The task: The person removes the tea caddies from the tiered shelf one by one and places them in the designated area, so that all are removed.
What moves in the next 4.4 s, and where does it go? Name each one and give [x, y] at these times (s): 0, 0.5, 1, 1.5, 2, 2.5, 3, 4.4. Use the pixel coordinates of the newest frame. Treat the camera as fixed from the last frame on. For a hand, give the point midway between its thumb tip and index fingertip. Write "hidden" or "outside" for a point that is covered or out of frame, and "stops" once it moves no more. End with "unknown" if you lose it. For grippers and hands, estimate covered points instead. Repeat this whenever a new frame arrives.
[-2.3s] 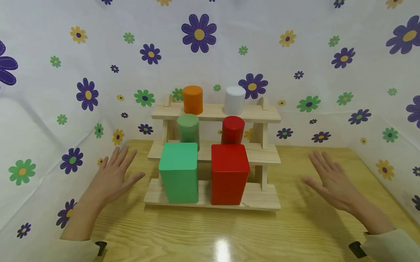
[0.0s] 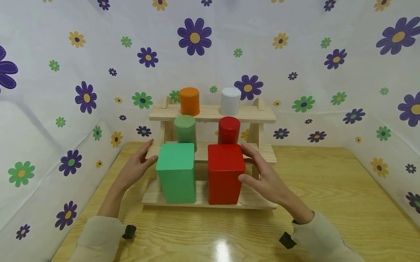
red rectangular tea caddy: [226, 173] [226, 173] [234, 176] [256, 184] [289, 187] [311, 184] [309, 171] [291, 157]
right hand: [238, 158] [236, 158] [244, 158] [267, 165] [301, 168] [325, 164] [323, 155] [301, 141]

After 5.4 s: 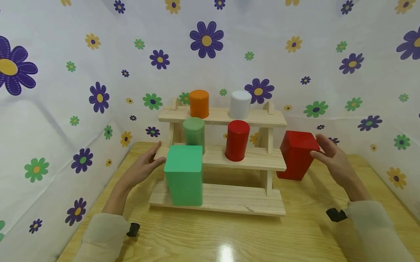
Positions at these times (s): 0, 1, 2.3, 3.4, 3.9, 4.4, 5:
green rectangular tea caddy: [184, 175] [184, 175] [184, 175] [186, 176] [200, 183] [229, 190] [267, 194]
right hand: [313, 141] [287, 155] [212, 161] [198, 158] [213, 162] [240, 168] [280, 174]

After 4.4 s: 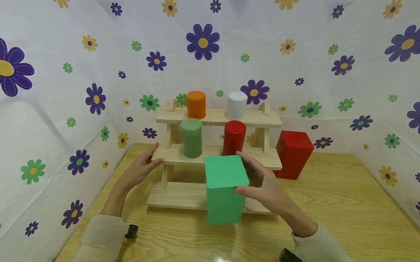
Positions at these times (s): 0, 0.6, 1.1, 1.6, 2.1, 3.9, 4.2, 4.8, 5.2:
green rectangular tea caddy: [226, 189] [263, 193] [295, 193] [323, 184] [347, 178] hidden [323, 158] stops
right hand: [237, 168] [276, 172] [311, 172] [343, 165] [366, 160] unknown

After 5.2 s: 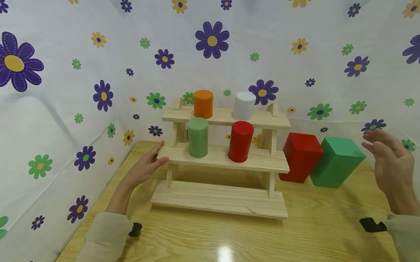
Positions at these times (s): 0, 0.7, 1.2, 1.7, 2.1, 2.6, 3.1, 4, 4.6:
red cylindrical tea caddy: [241, 141] [241, 141] [241, 141] [241, 141] [241, 141] [241, 141] [240, 142] [264, 146] [303, 147]
right hand: [366, 135] [337, 142] [310, 146] [277, 144] [260, 140] [244, 136] [240, 135] [265, 137] [304, 139]

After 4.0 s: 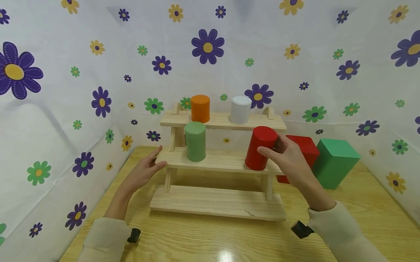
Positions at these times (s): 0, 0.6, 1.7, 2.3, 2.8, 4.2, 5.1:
red cylindrical tea caddy: [261, 148] [298, 148] [320, 166] [310, 180] [305, 188] stops
right hand: [261, 140] [299, 141] [319, 159] [310, 173] [307, 180] [314, 166] [271, 152]

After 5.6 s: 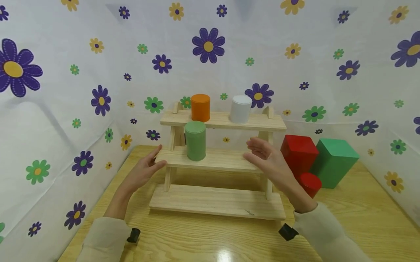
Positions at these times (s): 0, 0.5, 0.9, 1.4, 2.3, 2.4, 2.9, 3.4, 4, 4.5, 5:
pale green cylindrical tea caddy: [196, 140] [196, 140] [196, 140] [195, 141] [210, 143] [214, 143] [244, 141] [285, 143] [320, 148] [351, 156] hidden
right hand: [247, 146] [229, 143] [211, 140] [198, 135] [211, 134] [215, 134] [247, 132] [286, 133] [324, 139] [352, 146] unknown

